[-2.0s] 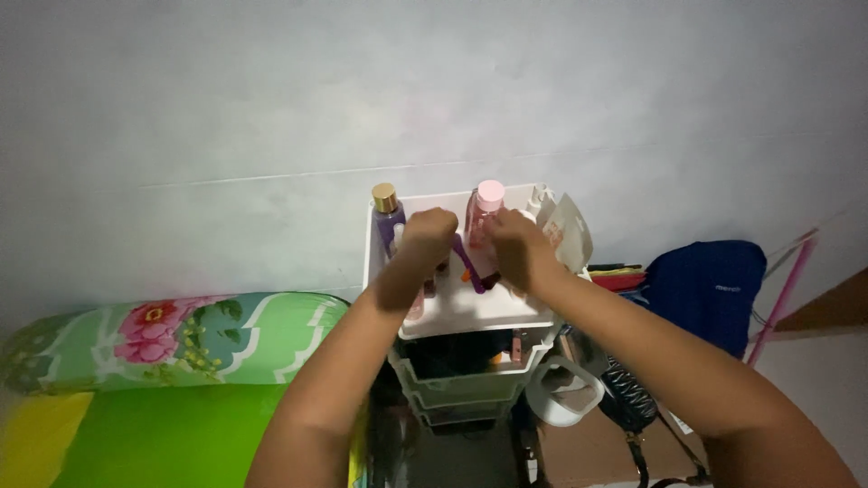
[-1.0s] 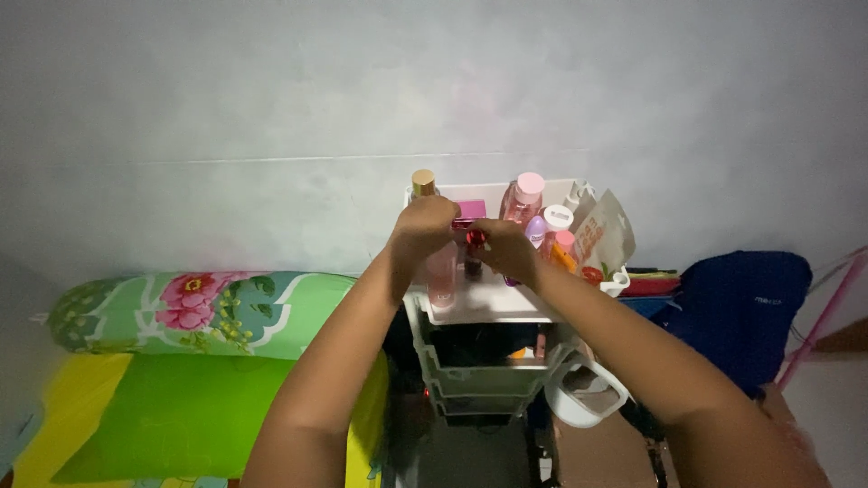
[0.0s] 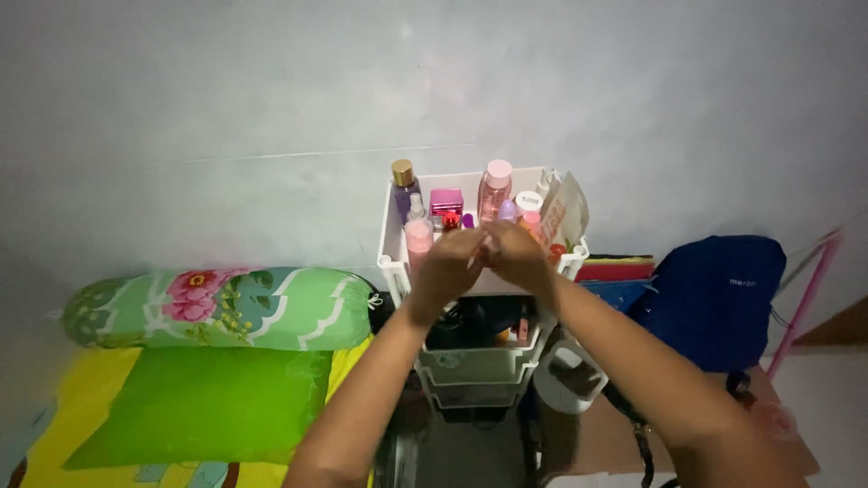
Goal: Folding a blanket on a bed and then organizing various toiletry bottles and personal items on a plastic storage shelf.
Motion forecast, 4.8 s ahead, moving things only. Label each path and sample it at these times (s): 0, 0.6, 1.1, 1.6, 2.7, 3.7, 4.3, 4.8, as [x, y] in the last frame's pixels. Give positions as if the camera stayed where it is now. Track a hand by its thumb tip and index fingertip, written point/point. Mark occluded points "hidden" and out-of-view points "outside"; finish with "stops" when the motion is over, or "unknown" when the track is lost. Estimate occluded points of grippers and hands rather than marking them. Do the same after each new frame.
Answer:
black makeup pouch: [472, 321] [472, 321] [460, 327] [464, 322] [463, 309] [472, 304] [470, 306] [462, 305]
left hand: [490, 252]/[491, 240] [495, 365]/[492, 343] [469, 347]/[470, 330] [465, 357]/[471, 344] [454, 309]/[453, 302] [454, 318]/[448, 302] [453, 299]/[447, 301] [456, 306]/[446, 304]
right hand: [481, 239]/[477, 227] [488, 358]/[481, 336] [477, 329]/[475, 312] [478, 331]/[479, 315] [449, 302]/[446, 291] [472, 269]/[486, 269] [476, 273]/[489, 273] [453, 283]/[470, 280]

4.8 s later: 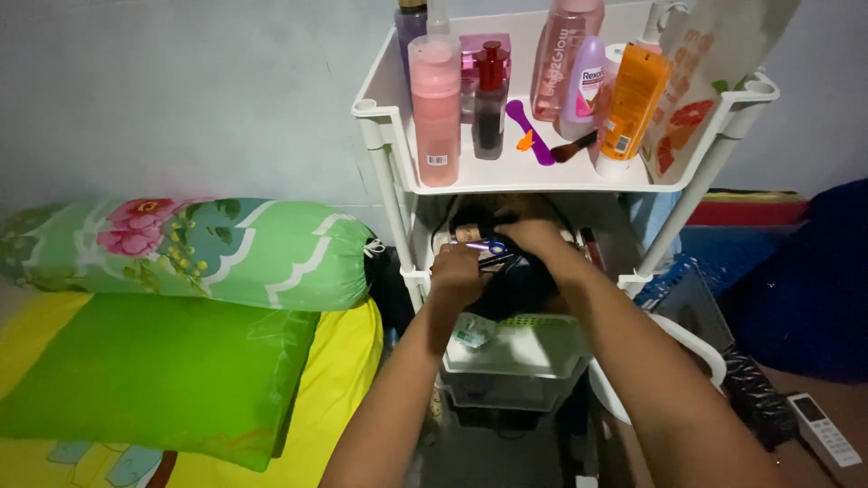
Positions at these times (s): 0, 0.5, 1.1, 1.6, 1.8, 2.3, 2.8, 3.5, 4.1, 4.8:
dark red lip tint tube: [591, 248] hidden hidden hidden hidden hidden hidden [532, 218] [468, 241] [498, 257]
left hand: [490, 262]/[475, 258] [480, 259]/[472, 259] [479, 260]/[472, 265] [514, 263]/[484, 269] [499, 267]/[483, 272] [492, 268]/[485, 267] [489, 281]/[482, 276] [497, 284]/[495, 277] [499, 288]/[500, 283] [502, 282]/[503, 275]
right hand: [489, 224]/[512, 227] [539, 223]/[556, 207] [541, 232]/[560, 231] [562, 244]/[578, 241] [570, 252]/[577, 255] [564, 239]/[566, 246] [564, 237]/[571, 236] [527, 241]/[544, 236] [482, 255]/[483, 247] [515, 214]/[539, 198]

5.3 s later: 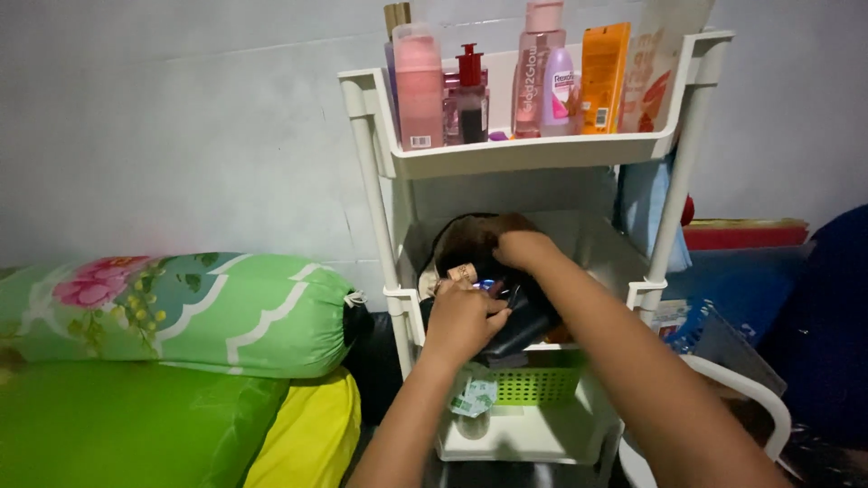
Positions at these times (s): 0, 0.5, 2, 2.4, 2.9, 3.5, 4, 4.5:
orange-capped cosmetic tube: [554, 334] [554, 334] [504, 258] [510, 282] stops
left hand: [504, 312]/[506, 312] [507, 310]/[505, 309] [499, 310]/[495, 307] [504, 309]/[500, 308] [505, 307]/[495, 302] [500, 303]/[482, 303] [496, 294]/[480, 286] [504, 379]/[496, 350]
right hand: [490, 250]/[505, 246] [539, 270]/[545, 275] [508, 254]/[513, 244] [513, 255]/[514, 244] [567, 302]/[572, 295] [562, 270]/[575, 275] [506, 280]/[518, 276] [519, 349]/[516, 314]

